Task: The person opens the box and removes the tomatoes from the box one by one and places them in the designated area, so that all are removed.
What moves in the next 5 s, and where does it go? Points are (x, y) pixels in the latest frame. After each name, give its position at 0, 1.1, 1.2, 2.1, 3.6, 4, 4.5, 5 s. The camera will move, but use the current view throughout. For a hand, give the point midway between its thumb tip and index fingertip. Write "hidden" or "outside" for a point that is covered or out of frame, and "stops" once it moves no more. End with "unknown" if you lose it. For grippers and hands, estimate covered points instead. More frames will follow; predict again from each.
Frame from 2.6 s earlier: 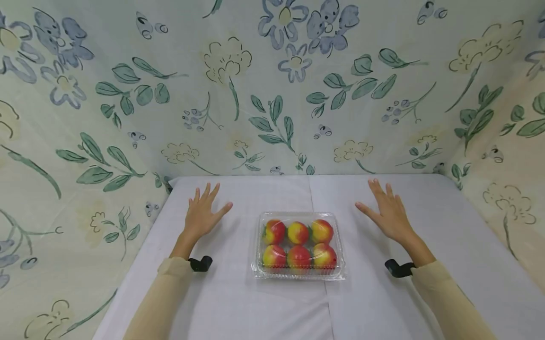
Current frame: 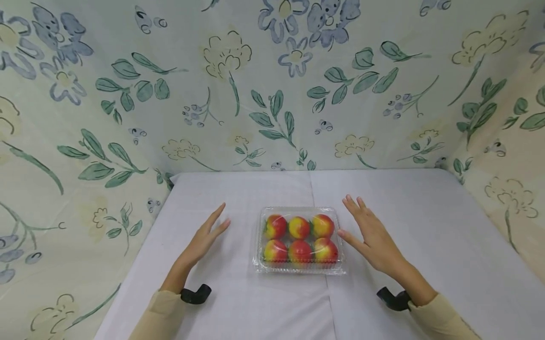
left hand: (230, 212) (243, 231) (244, 233) (251, 245) (256, 259) (258, 261) (258, 264) (259, 266)
right hand: (346, 217) (327, 234) (325, 237) (308, 253) (302, 261) stops

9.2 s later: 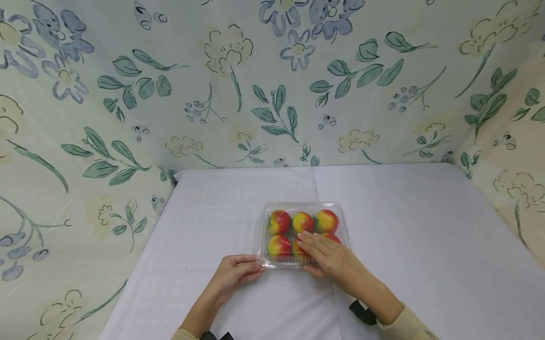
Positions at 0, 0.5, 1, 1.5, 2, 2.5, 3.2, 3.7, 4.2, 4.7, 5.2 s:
clear plastic clamshell box: (303, 234) (303, 233) (303, 232) (303, 232) (303, 231) (304, 231) (304, 229) (304, 227) (304, 223) (304, 220) (304, 217)
right hand: (304, 258) (305, 254) (308, 253) (312, 247) (320, 239) (331, 228) (347, 212) (352, 201) (358, 192) (358, 186) (355, 183)

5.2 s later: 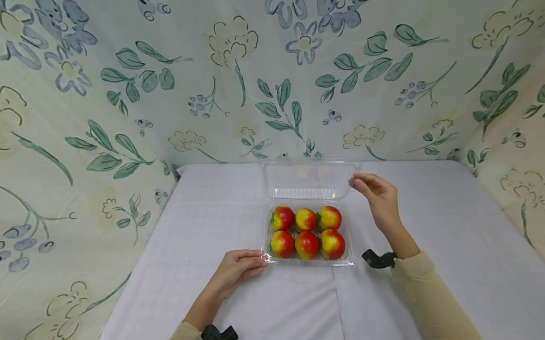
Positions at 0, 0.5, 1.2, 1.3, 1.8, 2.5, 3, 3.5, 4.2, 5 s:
right hand: (360, 180) (357, 176) (354, 171) (353, 170) (352, 167) (349, 165) (347, 166) (346, 167) (345, 171) (344, 176)

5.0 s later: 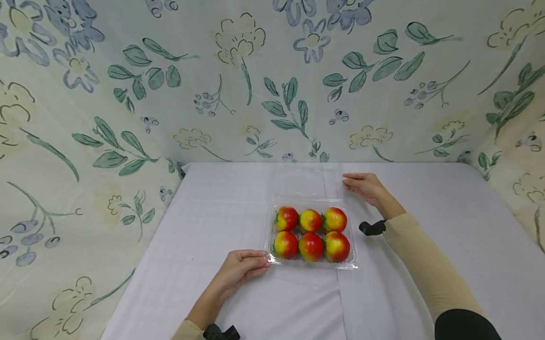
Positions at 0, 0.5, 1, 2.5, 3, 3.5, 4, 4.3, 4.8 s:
right hand: (349, 178) (349, 181) (352, 179) (362, 178) (360, 185) (353, 203) (350, 224) (348, 232) (344, 241)

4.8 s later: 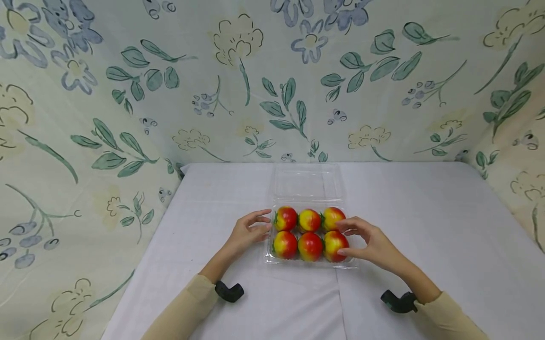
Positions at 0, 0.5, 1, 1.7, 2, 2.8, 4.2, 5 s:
red and yellow tomato: (336, 246) (336, 246) (336, 246) (337, 247) (337, 246) (337, 245) (338, 244) (344, 235)

